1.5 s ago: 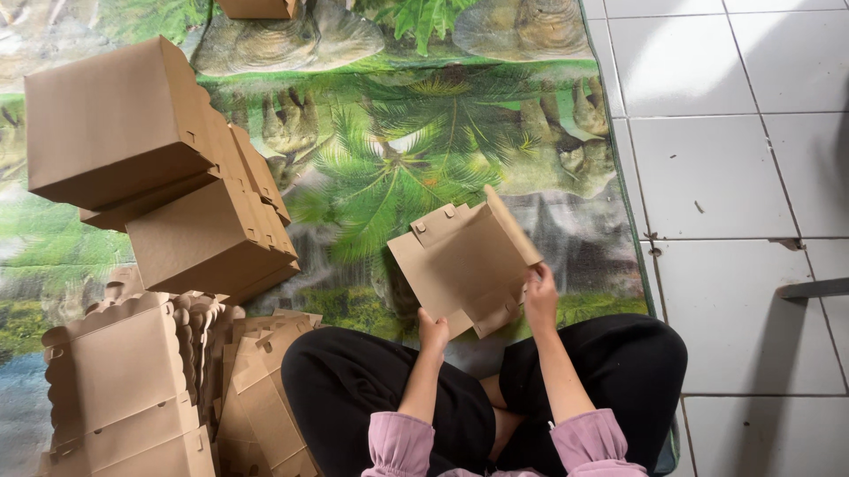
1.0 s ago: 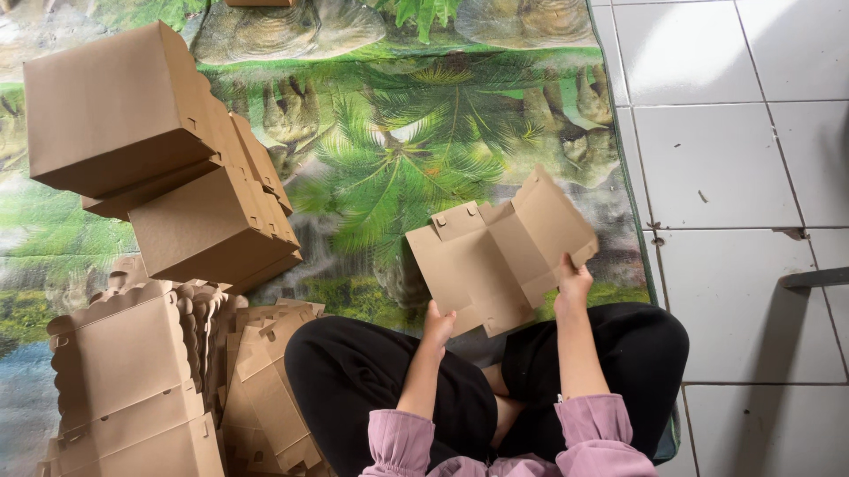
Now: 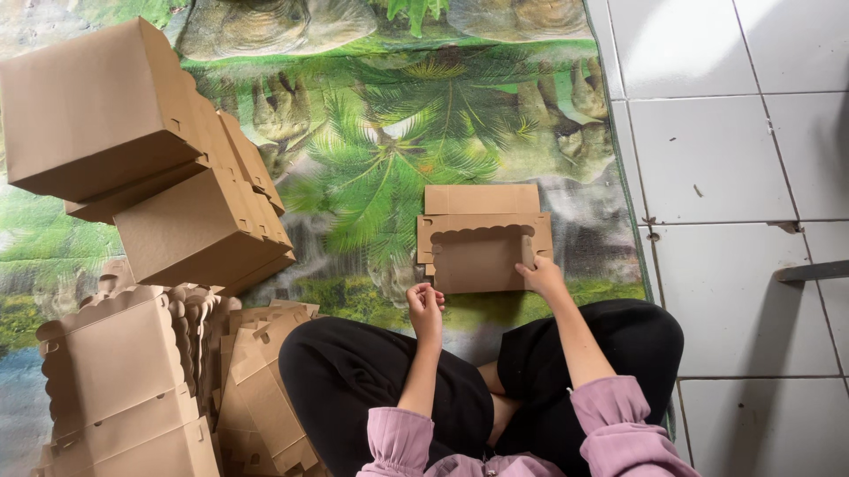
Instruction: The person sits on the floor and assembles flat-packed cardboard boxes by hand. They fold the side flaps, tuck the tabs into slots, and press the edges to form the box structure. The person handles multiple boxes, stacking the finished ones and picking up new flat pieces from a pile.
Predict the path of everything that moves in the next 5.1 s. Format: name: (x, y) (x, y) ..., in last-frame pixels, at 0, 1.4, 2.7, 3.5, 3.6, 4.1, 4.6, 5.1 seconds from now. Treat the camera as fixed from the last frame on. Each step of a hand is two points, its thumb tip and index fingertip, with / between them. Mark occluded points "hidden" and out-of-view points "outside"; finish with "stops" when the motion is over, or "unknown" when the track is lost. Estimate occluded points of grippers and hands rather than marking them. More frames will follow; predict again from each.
left hand: (429, 289)/(428, 287) (477, 319)/(481, 287) (440, 298)/(418, 274) (460, 300)/(450, 277) (467, 310)/(460, 281) (470, 318)/(470, 288) (470, 323)/(466, 294) (468, 330)/(462, 293)
right hand: (514, 265)/(529, 260) (511, 282)/(505, 240) (500, 316)/(502, 280) (498, 316)/(502, 281) (497, 316)/(502, 280) (481, 314)/(447, 288) (475, 300)/(446, 269) (469, 286)/(449, 244)

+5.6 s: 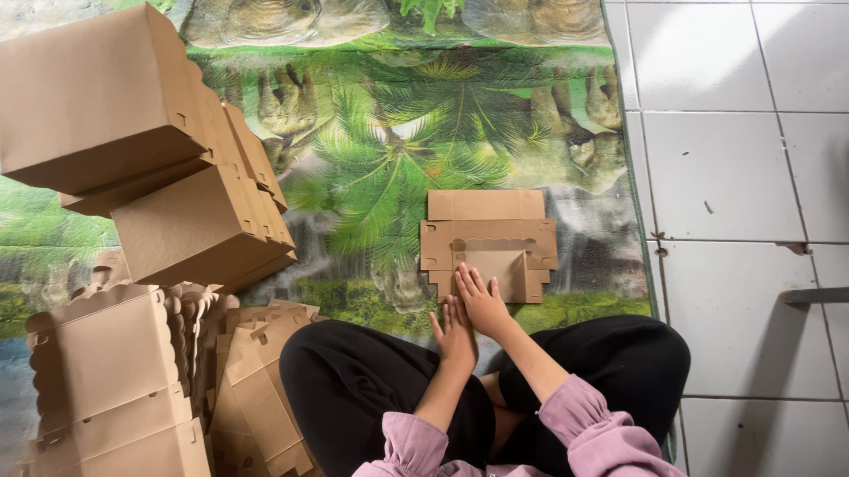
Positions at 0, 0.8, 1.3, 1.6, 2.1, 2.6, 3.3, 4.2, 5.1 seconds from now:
brown cardboard box blank with scalloped lid: (488, 246) (487, 247) (487, 247) (488, 246) (485, 246) (464, 252) (462, 251) (464, 252) (470, 272)
left hand: (463, 335)/(460, 301) (453, 335)/(455, 301) (455, 337)/(455, 300) (459, 339)/(454, 300) (463, 327)/(458, 289) (473, 331)/(482, 309) (472, 334)/(479, 309) (480, 320)/(488, 308) (495, 344)/(494, 324)
right hand: (461, 303)/(457, 275) (479, 334)/(458, 299) (483, 335)/(458, 298) (515, 297)/(500, 276) (510, 306)/(517, 279) (492, 327)/(482, 298) (501, 314)/(486, 280) (499, 332)/(490, 342) (497, 301)/(490, 273)

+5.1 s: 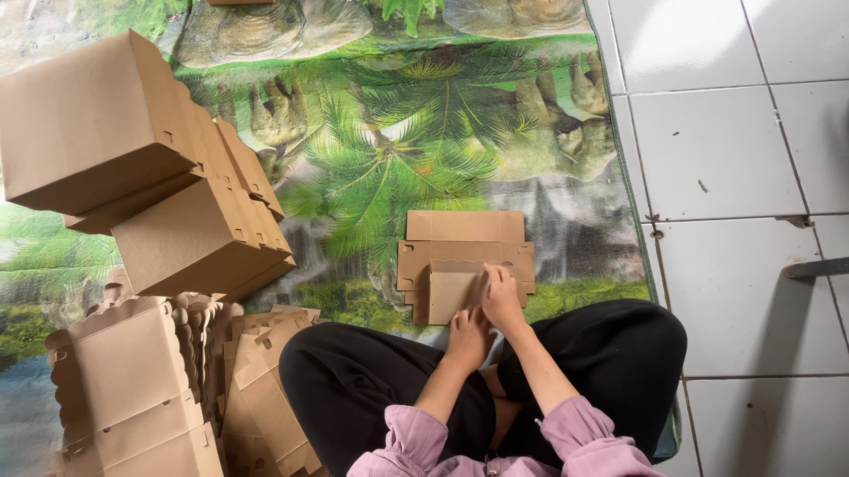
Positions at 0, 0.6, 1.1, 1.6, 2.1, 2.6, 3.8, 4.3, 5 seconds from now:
left hand: (494, 337)/(492, 317) (458, 312)/(442, 287) (443, 302)/(429, 280) (433, 303)/(430, 278) (425, 302)/(420, 271) (437, 298)/(435, 270) (447, 301)/(449, 276) (449, 300)/(450, 275) (472, 306)/(481, 280)
right hand: (493, 294)/(485, 267) (495, 299)/(488, 275) (491, 307)/(487, 279) (491, 304)/(489, 280) (489, 302)/(494, 272) (501, 315)/(497, 275) (473, 316)/(456, 278) (484, 317)/(473, 275) (493, 310)/(486, 275)

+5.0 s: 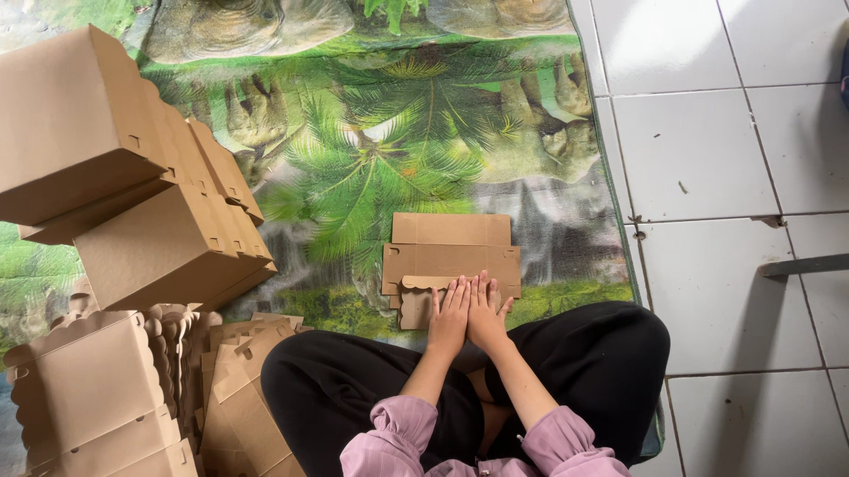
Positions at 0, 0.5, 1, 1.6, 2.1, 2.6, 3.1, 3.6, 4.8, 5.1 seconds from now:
brown cardboard box blank with scalloped lid: (450, 269) (448, 266) (443, 263) (443, 252) (457, 257) (453, 262) stops
left hand: (459, 311)/(469, 284) (455, 301)/(446, 276) (427, 297)/(407, 275) (425, 300)/(401, 282) (427, 299)/(412, 278) (455, 325)/(434, 289) (452, 327)/(437, 291) (441, 329)/(435, 291) (435, 354)/(437, 320) (437, 352)/(440, 324)
right hand: (481, 315)/(474, 279) (473, 314)/(471, 278) (478, 316)/(469, 271) (488, 300)/(474, 251) (497, 295)/(511, 265) (489, 322)/(482, 284) (488, 316)/(482, 274) (488, 334)/(483, 301) (469, 341)/(456, 332) (461, 341)/(435, 324)

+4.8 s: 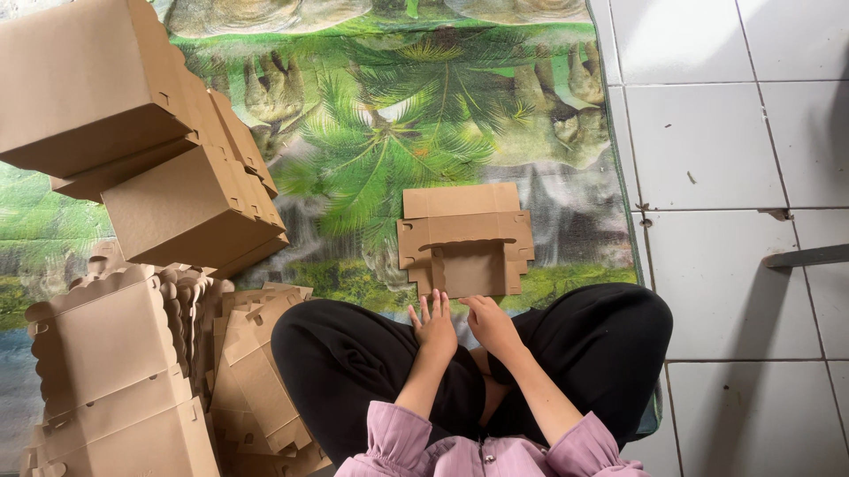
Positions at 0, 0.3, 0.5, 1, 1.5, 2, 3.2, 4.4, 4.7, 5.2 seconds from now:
brown cardboard box blank with scalloped lid: (464, 241) (463, 240) (465, 240) (466, 240) (463, 236) (462, 236) (463, 229) (461, 228) (462, 229) (500, 223)
left hand: (439, 326)/(442, 294) (442, 324)/(445, 298) (449, 322)/(447, 301) (447, 319)/(447, 296) (446, 316)/(444, 292) (451, 319)/(445, 294) (439, 314)/(441, 282) (439, 317)/(440, 280) (440, 315)/(440, 280) (411, 292)/(413, 259)
right hand: (473, 313)/(461, 305) (466, 314)/(441, 297) (461, 314)/(434, 291) (450, 299)/(433, 273) (446, 291)/(431, 257) (452, 302)/(436, 284) (506, 269)/(490, 241) (508, 282)/(501, 264) (506, 271)/(509, 260) (519, 270)/(521, 270)

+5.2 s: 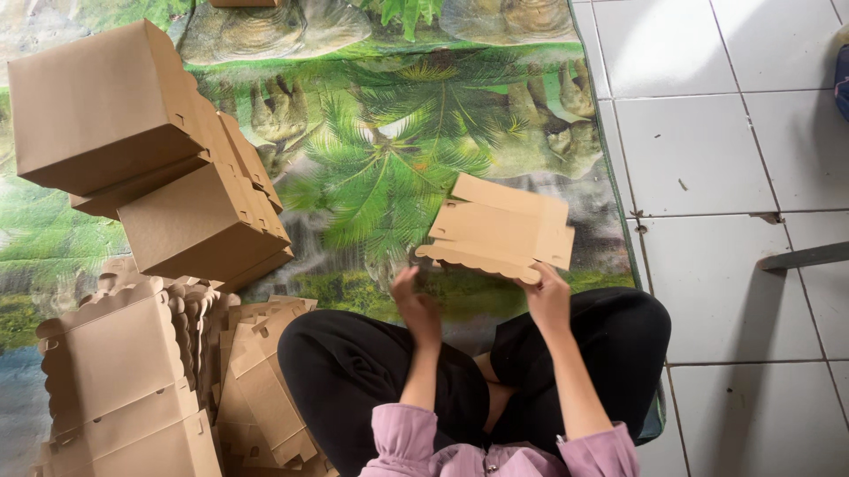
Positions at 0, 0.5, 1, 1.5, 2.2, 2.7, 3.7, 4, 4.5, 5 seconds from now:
brown cardboard box blank with scalloped lid: (499, 231) (485, 232) (456, 235) (447, 232) (446, 226) (442, 226) (442, 226) (443, 226) (443, 225) (454, 227)
left hand: (414, 300)/(415, 267) (403, 298)/(395, 289) (416, 292)/(404, 292) (427, 301)/(406, 288) (457, 313)/(439, 274) (462, 322)/(476, 289) (462, 319)/(475, 293) (463, 319)/(475, 289) (415, 293)/(413, 283) (436, 296)/(432, 288)
right hand: (518, 275)/(520, 275) (531, 185)/(540, 196) (514, 269)/(525, 247) (498, 280)/(508, 265) (480, 309)/(479, 275) (488, 309)/(478, 276) (491, 314)/(478, 281) (492, 321)/(481, 290) (487, 307)/(477, 269) (493, 317)/(478, 278)

